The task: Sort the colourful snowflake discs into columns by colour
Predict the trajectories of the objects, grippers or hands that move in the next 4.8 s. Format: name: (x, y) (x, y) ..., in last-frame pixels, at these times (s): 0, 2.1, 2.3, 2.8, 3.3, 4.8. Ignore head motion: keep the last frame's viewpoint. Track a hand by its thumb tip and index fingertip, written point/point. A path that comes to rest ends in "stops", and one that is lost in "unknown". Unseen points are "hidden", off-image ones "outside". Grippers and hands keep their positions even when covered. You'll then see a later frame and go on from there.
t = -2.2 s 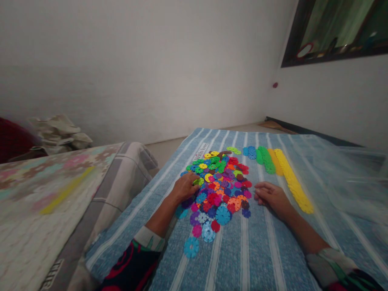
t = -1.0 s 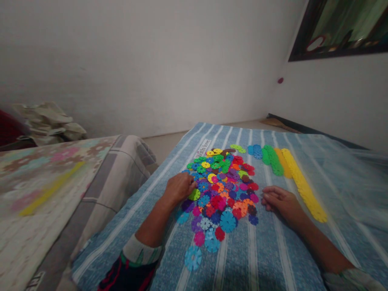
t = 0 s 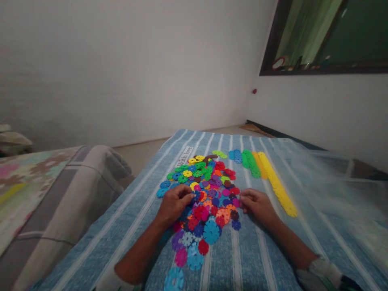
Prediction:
small blue snowflake disc: hidden hidden hidden hidden (172, 188) (243, 152)
right hand: (241, 197)/(242, 199) (244, 158)/(241, 157) (242, 159)/(240, 158) (211, 180)/(210, 180) (179, 190)/(179, 189) (246, 152)/(244, 155)

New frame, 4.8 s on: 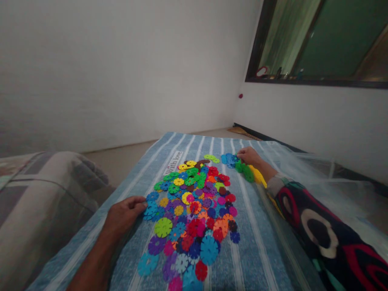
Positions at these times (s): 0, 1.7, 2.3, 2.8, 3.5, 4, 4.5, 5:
small blue snowflake disc: (236, 158) (231, 165) (231, 167) (231, 167) hidden hidden hidden hidden
small blue snowflake disc: hidden hidden hidden (173, 184) (223, 158) (231, 167) stops
right hand: (237, 157)/(236, 160) (235, 166)/(232, 164) (196, 184)/(196, 183) (174, 192)/(171, 188) (226, 162)/(225, 165) (235, 165)/(234, 166) (225, 178)/(224, 179) (238, 202)/(235, 204)

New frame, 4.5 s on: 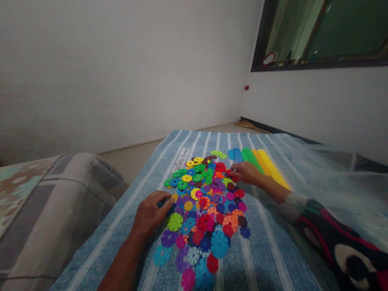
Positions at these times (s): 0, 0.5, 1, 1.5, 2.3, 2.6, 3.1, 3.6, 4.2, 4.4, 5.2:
small green snowflake disc: hidden hidden hidden hidden hidden (207, 187) (206, 188) (206, 179) (226, 171) (240, 166) (246, 162)
left hand: (174, 200)/(172, 201) (181, 201)/(180, 198) (187, 202)/(187, 201) (192, 196)/(194, 196) (200, 173)/(200, 178) (206, 178)/(206, 183) (206, 181)/(205, 179) (204, 181)/(203, 182) (220, 173)/(220, 177) (235, 168)/(236, 169) (240, 163)/(241, 163)
right hand: (232, 173)/(231, 174) (247, 197)/(243, 198) (247, 197)/(244, 194) (242, 203)/(237, 200) (243, 201)/(240, 204) (243, 201)/(240, 203) (243, 200)/(240, 203) (242, 198)/(238, 201) stops

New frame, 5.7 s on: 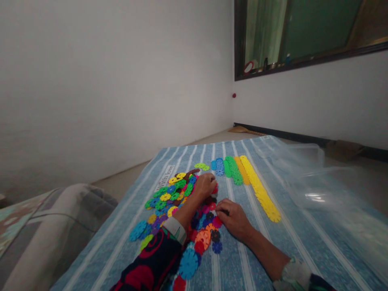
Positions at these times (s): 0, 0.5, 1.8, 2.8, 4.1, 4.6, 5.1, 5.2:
left hand: (214, 181)/(215, 183) (180, 197)/(181, 200) (169, 207)/(171, 209) (171, 210)/(173, 210) (169, 215)/(170, 215) (167, 218)/(170, 215) unknown

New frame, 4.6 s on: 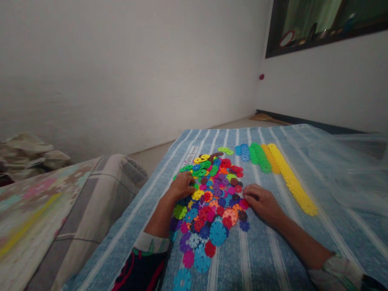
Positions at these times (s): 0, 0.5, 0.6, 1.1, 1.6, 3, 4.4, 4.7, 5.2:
small green snowflake disc: (195, 186) (197, 185) (198, 184) (233, 165) (254, 157) (255, 161) hidden hidden hidden
right hand: (246, 196)/(243, 199) (246, 195)/(242, 198) (245, 194)/(242, 197) (246, 189)/(242, 192) (244, 190)/(239, 191) (245, 192)/(241, 195) (247, 195)/(245, 198) stops

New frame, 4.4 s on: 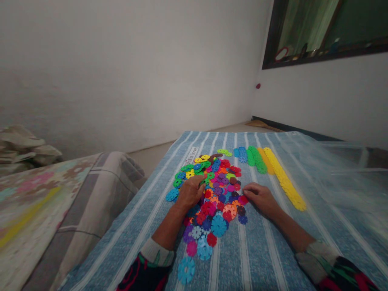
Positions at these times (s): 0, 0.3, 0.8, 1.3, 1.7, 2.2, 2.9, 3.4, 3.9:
left hand: (204, 185)/(207, 180) (210, 191)/(209, 189) (213, 191)/(212, 186) (212, 187)/(207, 185) (223, 191)/(218, 182) (225, 198)/(224, 190) (208, 185)/(206, 187) (214, 185)/(209, 188) (210, 185)/(209, 190)

